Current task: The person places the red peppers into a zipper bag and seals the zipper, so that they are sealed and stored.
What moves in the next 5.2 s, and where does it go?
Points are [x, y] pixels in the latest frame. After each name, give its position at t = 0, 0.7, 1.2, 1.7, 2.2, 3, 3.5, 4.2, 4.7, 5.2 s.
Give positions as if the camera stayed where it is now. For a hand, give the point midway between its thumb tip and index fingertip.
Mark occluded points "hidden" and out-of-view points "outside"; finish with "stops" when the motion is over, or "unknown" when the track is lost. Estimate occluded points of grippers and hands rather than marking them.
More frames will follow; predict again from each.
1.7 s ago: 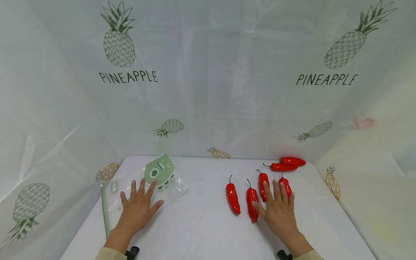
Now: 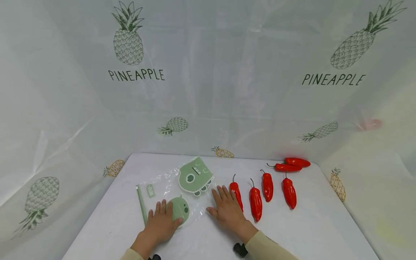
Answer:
clear zipper bag with green dinosaur print: [179, 194] [182, 204] [185, 211] [185, 208] [178, 203] [173, 207] [169, 208] stops
left hand: [175, 214] [192, 239] [192, 234] [191, 213] [182, 205] [180, 224] [188, 224] [191, 218] [196, 211] [216, 201]
right hand: [211, 203] [212, 197] [211, 198] [209, 225] [207, 234] [208, 212] [208, 207] [212, 205] [239, 190] [258, 192]

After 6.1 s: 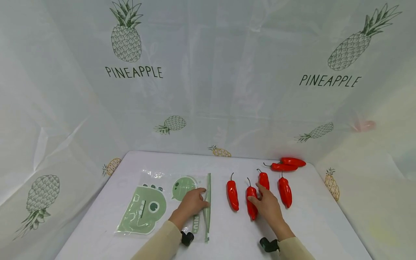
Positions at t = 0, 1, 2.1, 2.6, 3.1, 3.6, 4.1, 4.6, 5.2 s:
clear zipper bag with green dinosaur print: [165, 204] [168, 201] [169, 200] [169, 200] [169, 200] [170, 201] [173, 201] [178, 201] [184, 198]
red pepper: [251, 202] [251, 203] [251, 202] [250, 201] [251, 199] [244, 195] [222, 193] [212, 192] [216, 196]
left hand: [208, 200] [205, 201] [204, 195] [203, 194] [203, 195] [203, 193] [207, 193] [209, 193] [206, 181]
right hand: [255, 195] [253, 195] [252, 196] [253, 195] [253, 191] [245, 187] [223, 183] [214, 181] [214, 189]

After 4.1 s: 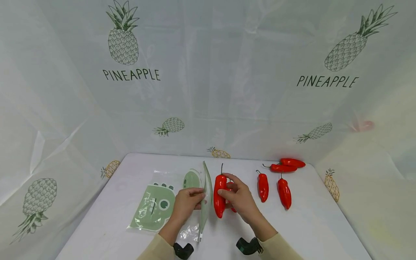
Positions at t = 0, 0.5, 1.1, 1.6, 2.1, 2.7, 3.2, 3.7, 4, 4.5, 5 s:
clear zipper bag with green dinosaur print: [172, 203] [176, 203] [182, 200] [185, 204] [181, 203] stops
red pepper: [220, 195] [210, 194] [214, 198] [215, 198] [211, 196] [210, 198] stops
left hand: [206, 195] [208, 195] [204, 183] [207, 189] [205, 188] [205, 192] [206, 195] [206, 196] [205, 196] [202, 189] [203, 188]
right hand: [222, 185] [212, 183] [213, 191] [215, 189] [210, 187] [208, 190] [207, 189] stops

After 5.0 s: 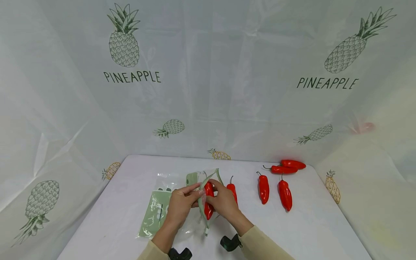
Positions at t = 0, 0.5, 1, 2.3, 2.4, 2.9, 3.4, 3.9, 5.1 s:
red pepper: [209, 200] [202, 206] [193, 212] stops
right hand: [205, 192] [205, 191] [209, 188] [240, 186] [239, 186] [236, 189] [234, 190] [232, 191] [238, 190]

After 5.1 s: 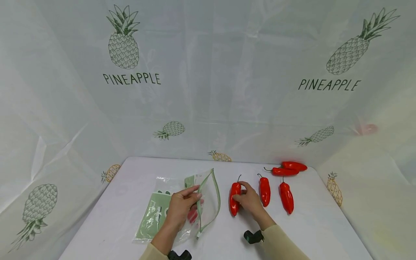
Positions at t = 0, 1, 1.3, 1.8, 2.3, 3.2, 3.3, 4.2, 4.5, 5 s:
clear zipper bag with green dinosaur print: [177, 208] [177, 208] [177, 207] [177, 208] [182, 207] [187, 205] stops
red pepper: [192, 213] [193, 213] [194, 213] [194, 214] [198, 216] [198, 216] [197, 216] [194, 220] [193, 221] hidden
red pepper: [235, 198] [238, 195] [238, 193] [232, 193] [220, 196] [215, 202] [215, 203] [208, 214] [207, 215] [206, 216]
left hand: [201, 193] [202, 193] [203, 194] [204, 194] [208, 194] [209, 188] [209, 188] [207, 190] [209, 192] [210, 193]
right hand: [238, 193] [241, 188] [240, 187] [234, 185] [223, 188] [213, 197] [213, 198] [214, 195] [216, 193] [232, 186]

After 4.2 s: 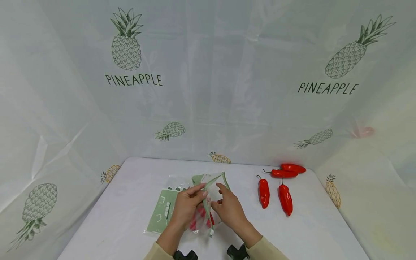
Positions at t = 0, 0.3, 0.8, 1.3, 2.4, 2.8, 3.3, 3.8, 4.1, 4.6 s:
red pepper: [264, 193] [264, 193] [264, 193] [264, 193] [264, 193] [262, 193] [259, 194] [256, 190] [254, 189] [249, 190]
right hand: [214, 196] [216, 194] [232, 187] [257, 183] [270, 183] [267, 185] [263, 187] [258, 182] [256, 182] [252, 182]

